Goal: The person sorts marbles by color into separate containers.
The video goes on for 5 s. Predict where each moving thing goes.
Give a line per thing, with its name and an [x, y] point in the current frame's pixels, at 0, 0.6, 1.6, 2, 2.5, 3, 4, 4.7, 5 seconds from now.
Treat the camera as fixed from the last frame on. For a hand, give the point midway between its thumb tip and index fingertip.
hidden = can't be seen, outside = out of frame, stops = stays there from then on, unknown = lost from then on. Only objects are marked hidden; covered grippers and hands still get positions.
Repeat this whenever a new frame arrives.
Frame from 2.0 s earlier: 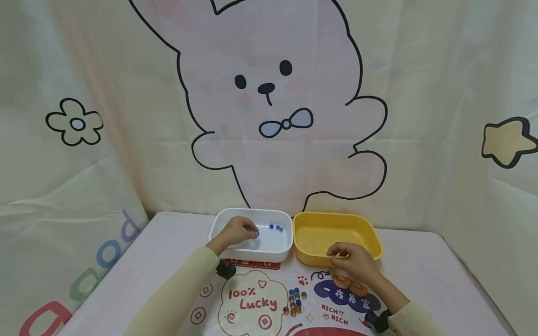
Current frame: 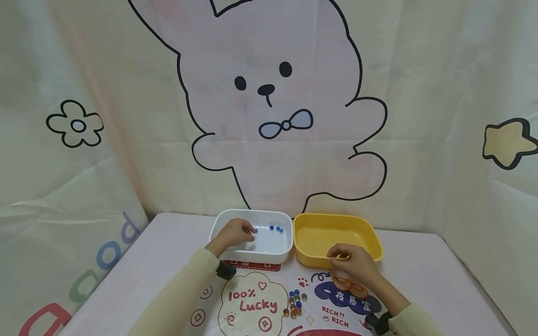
left hand: [257, 238] [257, 240] [277, 264] [286, 277] [296, 291] [296, 296] [296, 295] [297, 295] [294, 290]

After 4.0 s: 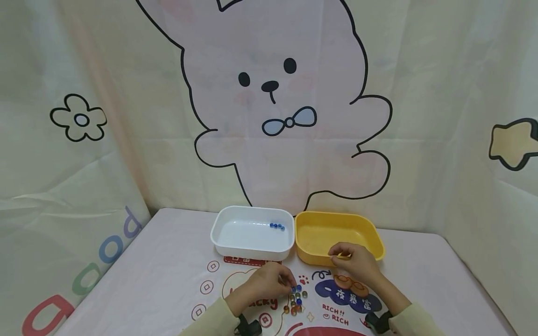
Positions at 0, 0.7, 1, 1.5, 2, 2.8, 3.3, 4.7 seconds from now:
blue glass marble: [293, 289] [294, 289] [292, 284] [288, 274] [280, 261] [270, 236] [262, 231] [251, 233]
left hand: [297, 292] [298, 293] [295, 288] [290, 278] [284, 264] [273, 239] [265, 233] [255, 234]

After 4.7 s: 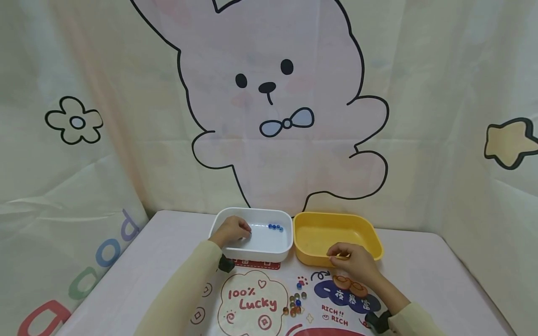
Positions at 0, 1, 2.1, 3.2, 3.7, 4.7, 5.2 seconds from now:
blue glass marble: [250, 234] [272, 231] stops
left hand: [253, 236] [257, 235] [291, 262] [305, 288] [304, 290] [303, 289] [300, 287]

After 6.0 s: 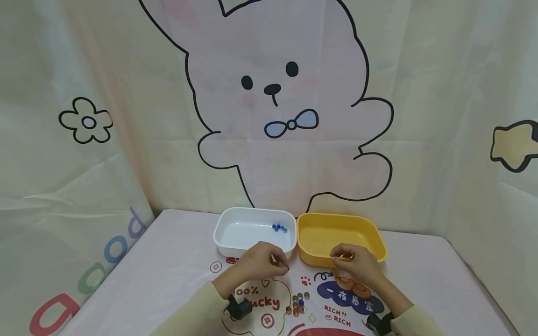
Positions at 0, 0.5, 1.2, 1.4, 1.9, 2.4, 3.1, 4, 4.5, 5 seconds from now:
blue glass marble: [288, 269] [277, 251] [262, 238] [259, 237] [256, 234] [255, 235] [256, 236] [268, 227] stops
left hand: [291, 272] [281, 253] [265, 239] [263, 237] [259, 236] [259, 237] [259, 238] [257, 233] [258, 235] [269, 249]

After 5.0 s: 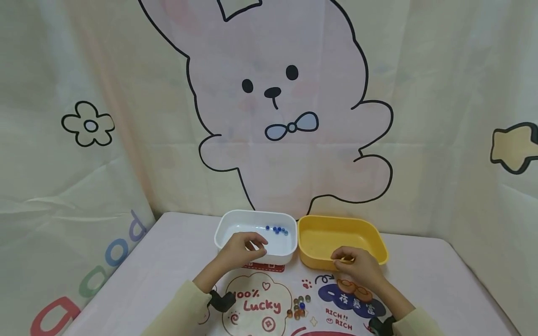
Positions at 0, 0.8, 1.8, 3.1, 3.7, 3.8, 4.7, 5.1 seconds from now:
dark blue glass marble: [302, 305] [302, 305] hidden [306, 305] [307, 300] [307, 298] [301, 283] [291, 270]
left hand: [270, 251] [302, 290] [311, 308] [311, 311] [312, 306] [312, 304] [305, 286] [296, 272]

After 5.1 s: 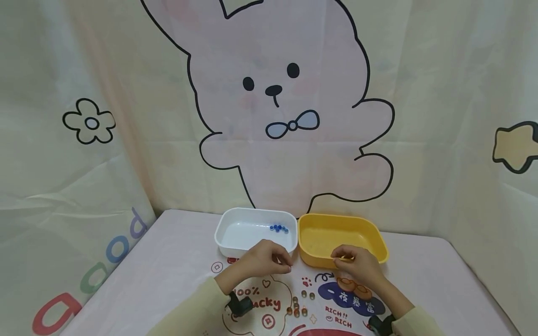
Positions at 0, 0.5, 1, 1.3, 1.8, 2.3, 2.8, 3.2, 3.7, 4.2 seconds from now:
dark blue glass marble: [291, 268] [279, 247] [270, 238] [265, 235] [261, 234] [260, 236] [258, 237] [258, 239] [262, 231] [262, 231]
left hand: [295, 270] [283, 248] [274, 240] [269, 237] [264, 236] [264, 237] [262, 239] [262, 241] [261, 233] [264, 231]

